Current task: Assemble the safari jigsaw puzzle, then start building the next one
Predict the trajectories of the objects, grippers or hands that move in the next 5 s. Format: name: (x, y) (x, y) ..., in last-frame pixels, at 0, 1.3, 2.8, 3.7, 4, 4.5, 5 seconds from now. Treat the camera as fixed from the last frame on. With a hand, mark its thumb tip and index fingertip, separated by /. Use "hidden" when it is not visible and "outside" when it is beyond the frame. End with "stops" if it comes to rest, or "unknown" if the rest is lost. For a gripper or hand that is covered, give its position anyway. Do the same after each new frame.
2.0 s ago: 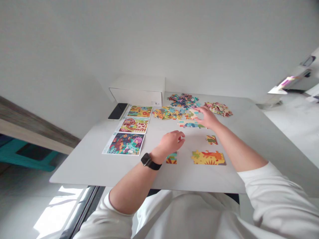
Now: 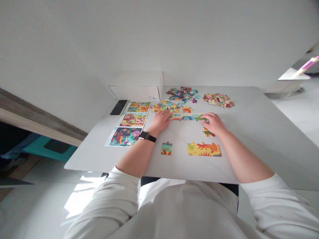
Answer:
left hand: (169, 119)/(173, 115) (174, 122)/(175, 119) (157, 113)/(157, 102) (153, 108)/(152, 99) (157, 109)/(154, 101) (166, 105)/(167, 100) (167, 107)/(169, 99)

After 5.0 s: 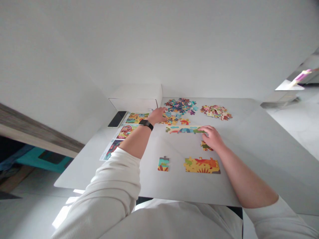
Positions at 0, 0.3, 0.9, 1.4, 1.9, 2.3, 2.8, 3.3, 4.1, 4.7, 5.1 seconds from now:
yellow and green puzzle piece: hidden hidden hidden hidden hidden hidden hidden hidden hidden (151, 120) (159, 122)
left hand: (165, 118)/(168, 111) (156, 119)/(159, 113) (172, 121)/(175, 118) (164, 119)/(166, 115) (168, 119)/(169, 118) (162, 120)/(164, 116) (157, 122)/(159, 119) (153, 116)/(154, 114) (165, 120)/(156, 117) (155, 121)/(154, 119) (159, 122)/(154, 120)

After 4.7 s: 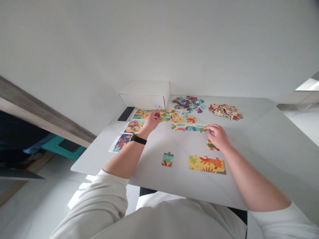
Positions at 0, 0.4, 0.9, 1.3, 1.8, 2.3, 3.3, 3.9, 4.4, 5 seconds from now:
yellow and green puzzle piece: (158, 116) (166, 118) (164, 120) (167, 120) (168, 125) (171, 127) stops
left hand: (162, 118)/(160, 116) (165, 118)/(161, 116) (164, 119)/(161, 118) (166, 124)/(163, 115) (166, 128)/(167, 120) (169, 130)/(173, 127) (172, 131)/(175, 128) (173, 132)/(175, 128) (169, 130)/(174, 127) (168, 130)/(171, 123)

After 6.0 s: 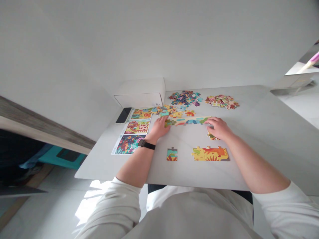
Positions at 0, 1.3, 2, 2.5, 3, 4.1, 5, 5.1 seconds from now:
yellow and green puzzle piece: (169, 123) (166, 122) (178, 128) (189, 146) (188, 153) stops
left hand: (168, 126)/(169, 117) (167, 120)/(162, 120) (177, 129)/(173, 127) (190, 149)/(190, 145) (188, 151)/(190, 148) (190, 155)/(190, 149) (172, 159)/(174, 148) (172, 158)/(175, 147)
right hand: (207, 127)/(204, 124) (207, 127)/(204, 123) (207, 127)/(203, 123) (207, 127)/(203, 123) (208, 126)/(204, 123) (200, 141)/(198, 140) (193, 157)/(188, 149) (193, 157)/(188, 150)

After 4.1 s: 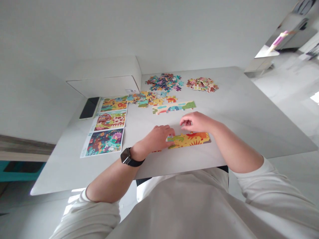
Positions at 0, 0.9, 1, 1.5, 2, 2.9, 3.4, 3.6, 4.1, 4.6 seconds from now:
teal and green puzzle piece: (143, 104) (143, 104) (143, 104) (143, 104) (143, 104) (143, 104) (146, 111) (146, 116) (148, 120) (166, 126)
left hand: (174, 143)/(173, 138) (156, 150)/(158, 138) (156, 149)/(158, 138) (156, 149)/(158, 139) (155, 146)/(154, 137) (149, 115)/(148, 110) (146, 115)/(144, 106) (144, 121)/(145, 108) (146, 121)/(148, 116) (164, 128)/(165, 114)
right hand: (182, 129)/(181, 127) (177, 145)/(171, 137) (177, 145)/(172, 138) (177, 145)/(171, 139) (174, 135)/(172, 134) (176, 129)/(174, 129) (176, 129)/(174, 130) (176, 129)/(174, 130) (176, 127)/(175, 129) (172, 131)/(164, 115)

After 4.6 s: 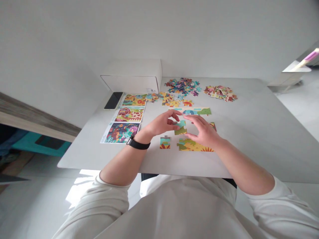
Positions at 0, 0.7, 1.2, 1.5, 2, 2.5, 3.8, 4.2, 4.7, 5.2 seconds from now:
teal and green puzzle piece: (180, 127) (180, 130) (176, 138) (173, 142) stops
left hand: (180, 129)/(181, 116) (180, 126)/(177, 124) (164, 139)/(164, 133) (163, 141)/(165, 135) (169, 141)/(168, 136) (166, 142)/(168, 138) (169, 142)/(169, 136) (173, 138)/(170, 134) (171, 124)/(168, 125) (166, 119)/(165, 118)
right hand: (186, 133)/(182, 117) (186, 134)/(180, 124) (184, 142)/(177, 139) (181, 147)/(176, 144) (180, 149)/(174, 145) (182, 147)/(178, 144) (207, 120)/(204, 121) (210, 125)/(207, 122) (208, 120)/(207, 118) (202, 124)/(199, 125)

